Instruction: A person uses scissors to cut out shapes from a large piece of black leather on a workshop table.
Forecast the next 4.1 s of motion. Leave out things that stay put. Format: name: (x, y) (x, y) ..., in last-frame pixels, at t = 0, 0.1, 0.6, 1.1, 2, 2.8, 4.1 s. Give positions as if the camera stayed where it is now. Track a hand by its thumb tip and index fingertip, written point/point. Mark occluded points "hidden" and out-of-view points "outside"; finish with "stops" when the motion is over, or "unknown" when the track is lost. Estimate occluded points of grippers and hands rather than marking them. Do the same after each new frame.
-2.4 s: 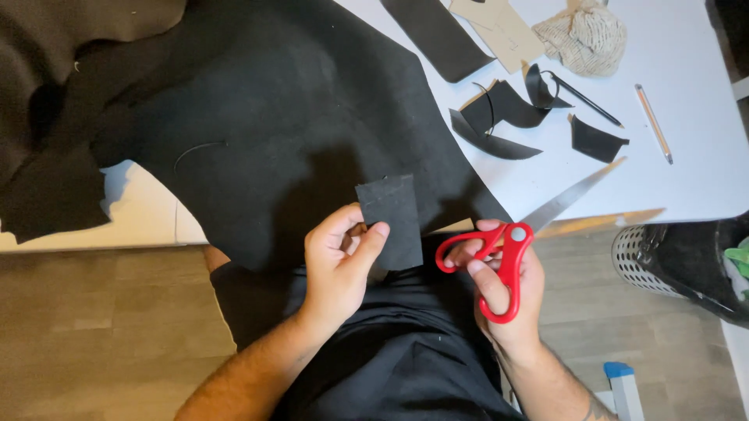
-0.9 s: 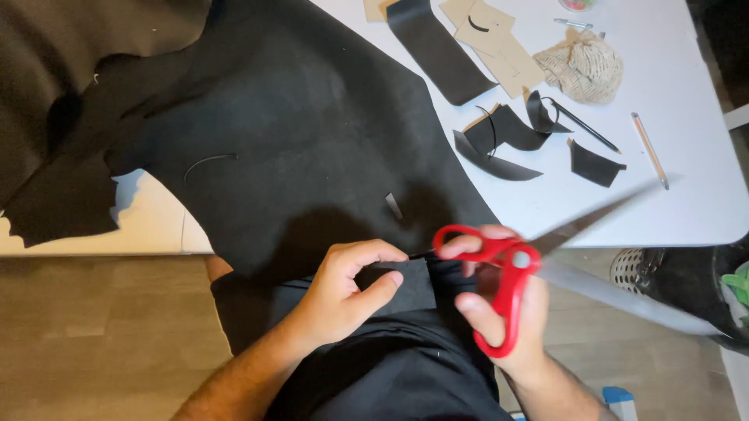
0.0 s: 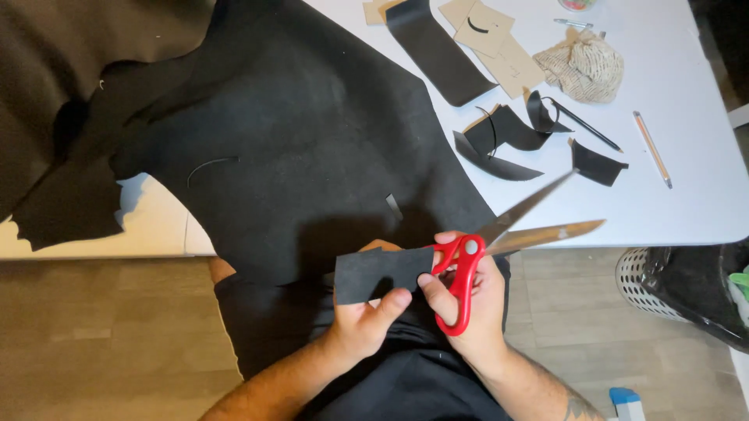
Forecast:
red-handled scissors: (472, 247) (467, 251) (442, 289) (408, 295) (408, 287) stops
small rectangular black leather piece: (382, 274) (383, 266) (355, 249) (363, 252) (362, 243) (363, 248) (374, 219)
left hand: (410, 289)/(414, 261) (405, 266)/(406, 260) (374, 247)/(374, 247) (396, 248)/(397, 265) (396, 243)/(396, 260) (397, 243)/(397, 261) (389, 242)/(389, 262)
right hand: (426, 275)/(440, 241) (422, 279)/(433, 244) (418, 321)/(413, 283) (395, 328)/(399, 325) (394, 320)/(399, 325) (399, 312)/(394, 301) (400, 310)/(395, 305)

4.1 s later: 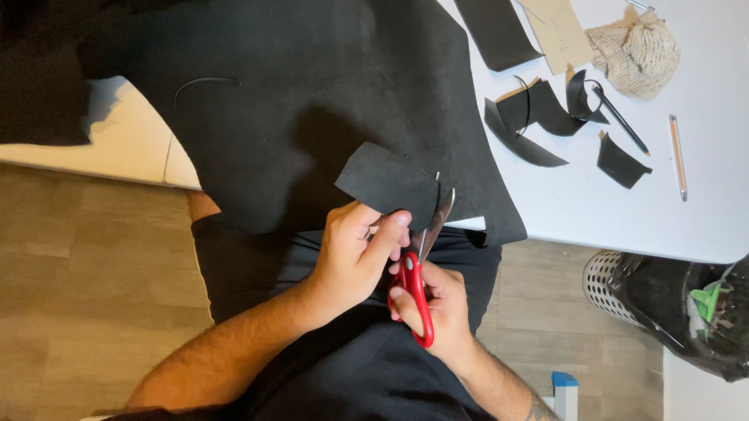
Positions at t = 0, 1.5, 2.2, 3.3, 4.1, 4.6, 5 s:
red-handled scissors: (412, 263) (409, 271) (407, 272) (406, 275) (402, 280) stops
small rectangular black leather piece: (387, 186) (387, 189) (384, 184) (356, 225) (362, 238) (362, 235) (358, 233)
left hand: (401, 215)/(395, 237) (394, 223)/(379, 240) (393, 221)/(385, 234) (391, 245)/(382, 244) (397, 248)/(394, 251) (395, 247)/(397, 260) (386, 250)/(384, 250)
right hand: (395, 287)/(390, 281) (397, 306)/(403, 302) (398, 297)/(401, 292) (397, 307)/(402, 304) (392, 308)/(396, 306) (394, 302)/(396, 304) (389, 300)/(390, 299)

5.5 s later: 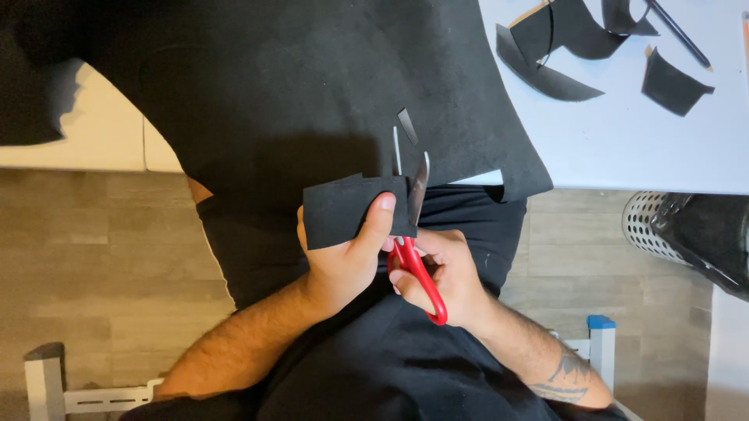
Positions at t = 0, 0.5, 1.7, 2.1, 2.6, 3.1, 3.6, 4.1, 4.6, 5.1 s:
red-handled scissors: (405, 242) (408, 242) (437, 209) (434, 225) (416, 232) stops
small rectangular black leather piece: (356, 210) (357, 213) (361, 163) (361, 145) (377, 166) (376, 169) stops
left hand: (389, 193)/(385, 231) (385, 192)/(383, 228) (380, 154)/(385, 155) (371, 159)/(314, 95) (386, 182)/(376, 124) (391, 184)/(381, 130) stops
right hand: (387, 271)/(387, 262) (391, 260)/(390, 258) (409, 240)/(410, 232) (408, 265)/(411, 231) (399, 272)/(397, 252) (395, 267)/(398, 252) (397, 272)/(397, 252) (398, 271)/(398, 251) (400, 261)/(399, 251) (403, 259)/(403, 259)

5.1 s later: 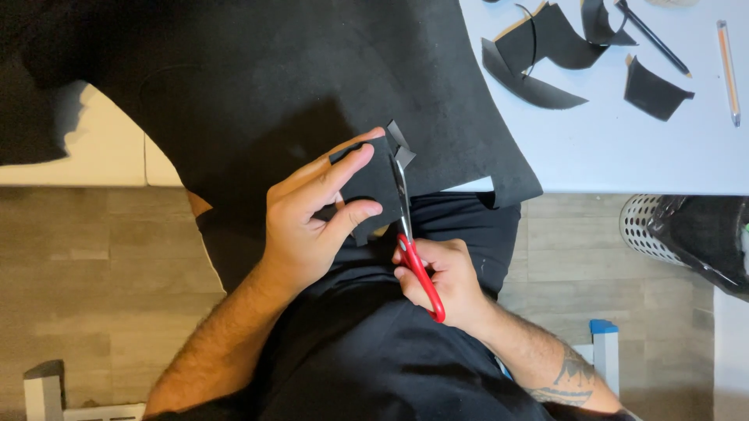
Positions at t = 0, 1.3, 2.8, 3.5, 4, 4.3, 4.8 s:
red-handled scissors: (406, 243) (409, 243) (410, 247) (416, 239) (423, 227) (434, 232) (418, 263)
small rectangular black leather piece: (366, 186) (377, 205) (378, 220) (387, 226) (392, 213) (368, 197) (342, 200)
left hand: (380, 199)/(367, 147) (389, 197)/(360, 143) (390, 198)/(366, 155) (402, 208)/(377, 154) (400, 200)/(398, 185) (379, 186)/(380, 177) (339, 181)/(345, 176)
right hand: (398, 267)/(398, 267) (394, 263)/(394, 260) (394, 263)/(404, 272) (400, 261)/(408, 269) (405, 251)/(413, 266) (401, 253)/(408, 217) (403, 304)/(408, 249)

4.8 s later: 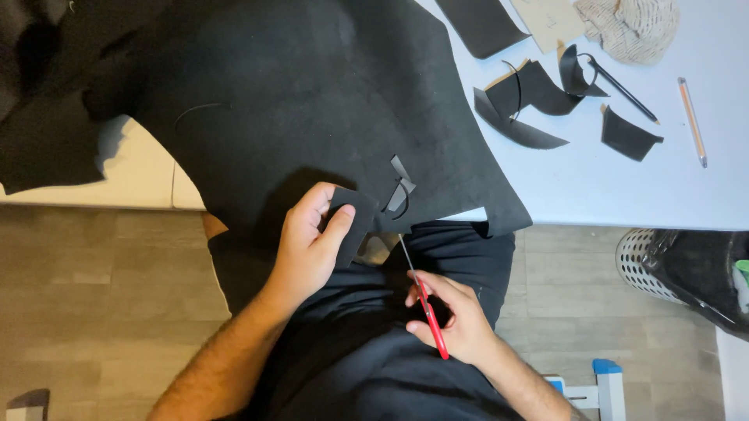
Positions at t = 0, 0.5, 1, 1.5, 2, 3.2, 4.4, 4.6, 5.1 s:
red-handled scissors: (420, 287) (462, 259) (479, 241) (481, 246) (469, 245) (459, 252) (421, 277) (419, 280) (415, 286)
small rectangular black leather piece: (351, 225) (397, 285) (429, 280) (406, 266) (406, 259) (392, 236) (377, 229) (372, 226) (374, 221)
left hand: (349, 208)/(355, 204) (406, 285)/(408, 270) (401, 297)/(401, 198) (420, 279)/(419, 248) (420, 273)/(421, 259) (403, 247)/(400, 220) (390, 236)/(383, 206) (385, 234)/(378, 204) (388, 229)/(380, 203)
right hand: (406, 326)/(410, 273) (428, 294)/(440, 251) (443, 262)/(463, 231) (443, 263)/(464, 235) (435, 265)/(455, 233) (429, 277)/(441, 244) (401, 299)/(406, 269) (399, 303)/(402, 271) (399, 316)/(393, 288)

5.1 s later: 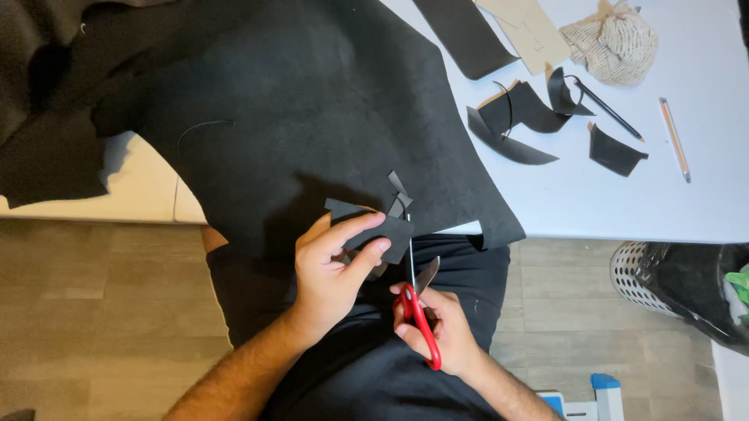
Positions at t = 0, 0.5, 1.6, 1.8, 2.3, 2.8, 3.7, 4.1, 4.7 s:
red-handled scissors: (411, 296) (406, 289) (406, 273) (406, 274) (405, 278) stops
small rectangular black leather piece: (370, 232) (362, 221) (376, 233) (372, 241) (373, 238) (374, 240) (377, 246) stops
left hand: (383, 239)/(376, 214) (379, 231)/(368, 203) (391, 237)/(377, 213) (385, 244)/(372, 221) (380, 233)/(380, 220) (383, 234)/(382, 216) (386, 239)/(388, 224) stops
right hand: (395, 325)/(390, 298) (392, 319)/(389, 310) (393, 305)/(389, 283) (393, 305)/(389, 284) (393, 309)/(385, 290) (393, 311)/(388, 287) (396, 308)/(393, 293) stops

